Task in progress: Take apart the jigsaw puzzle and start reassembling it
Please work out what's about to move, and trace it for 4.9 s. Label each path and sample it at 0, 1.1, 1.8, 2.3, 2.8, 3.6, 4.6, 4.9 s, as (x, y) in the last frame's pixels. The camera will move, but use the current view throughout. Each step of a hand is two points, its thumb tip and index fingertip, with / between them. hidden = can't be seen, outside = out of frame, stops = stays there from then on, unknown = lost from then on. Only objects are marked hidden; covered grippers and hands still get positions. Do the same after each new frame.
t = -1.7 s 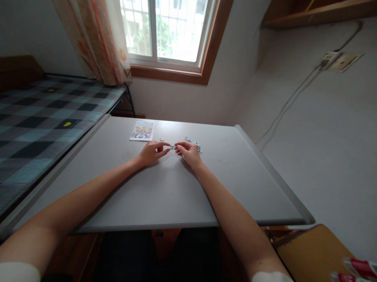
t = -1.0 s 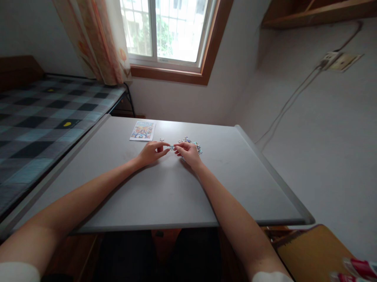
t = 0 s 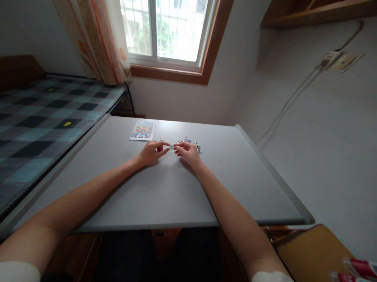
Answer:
light blue jigsaw piece: (172, 147) (173, 147) (161, 143) hidden hidden hidden hidden hidden
left hand: (169, 149)/(170, 147) (168, 149)/(170, 147) (158, 143)/(160, 140) (160, 147)/(164, 146) (160, 147)/(164, 142) (162, 147)/(165, 147) stops
right hand: (175, 147)/(174, 147) (175, 147)/(174, 147) (180, 145)/(176, 144) (185, 142)/(182, 141) (189, 159)/(189, 157) (189, 155)/(188, 154) (188, 156)/(190, 157) (189, 153)/(190, 155)

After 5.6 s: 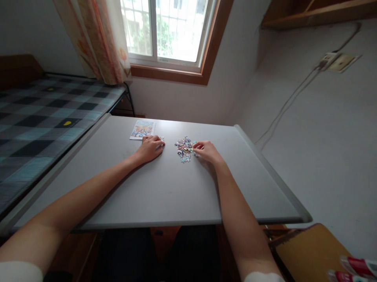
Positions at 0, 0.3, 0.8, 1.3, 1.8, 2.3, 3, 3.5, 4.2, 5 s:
dark blue patterned jigsaw piece: hidden hidden hidden hidden hidden hidden hidden (182, 149) (173, 152) (172, 152)
left hand: (162, 147)/(165, 146) (163, 147)/(165, 146) (163, 147)/(165, 146) (163, 147)/(165, 146) (163, 147)/(165, 146) (162, 147)/(165, 146) (163, 147)/(166, 146) (169, 148)/(169, 147) (171, 153)/(172, 153) (171, 154)/(171, 154)
right hand: (194, 150)/(193, 149) (188, 152)/(188, 150) (190, 152)/(189, 151) (187, 153)/(189, 151) (188, 153)/(189, 153) (196, 150)/(198, 148) (189, 149)/(188, 148) (182, 149)/(181, 150) (176, 152)/(174, 155) (175, 153)/(172, 153)

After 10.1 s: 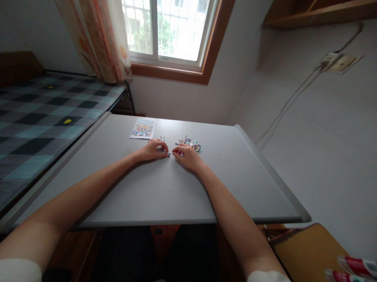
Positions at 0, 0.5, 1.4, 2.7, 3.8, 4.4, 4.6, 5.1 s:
dark blue patterned jigsaw piece: (168, 155) (171, 149) (174, 149) hidden hidden hidden hidden hidden
left hand: (168, 155)/(167, 153) (171, 150)/(170, 148) (173, 152)/(174, 147) (165, 148)/(165, 147) (162, 146)/(163, 139) (162, 146)/(158, 150) stops
right hand: (174, 153)/(172, 155) (173, 153)/(172, 154) (176, 149)/(176, 152) (177, 146)/(175, 147) (187, 142)/(183, 142) (194, 152)/(191, 150) stops

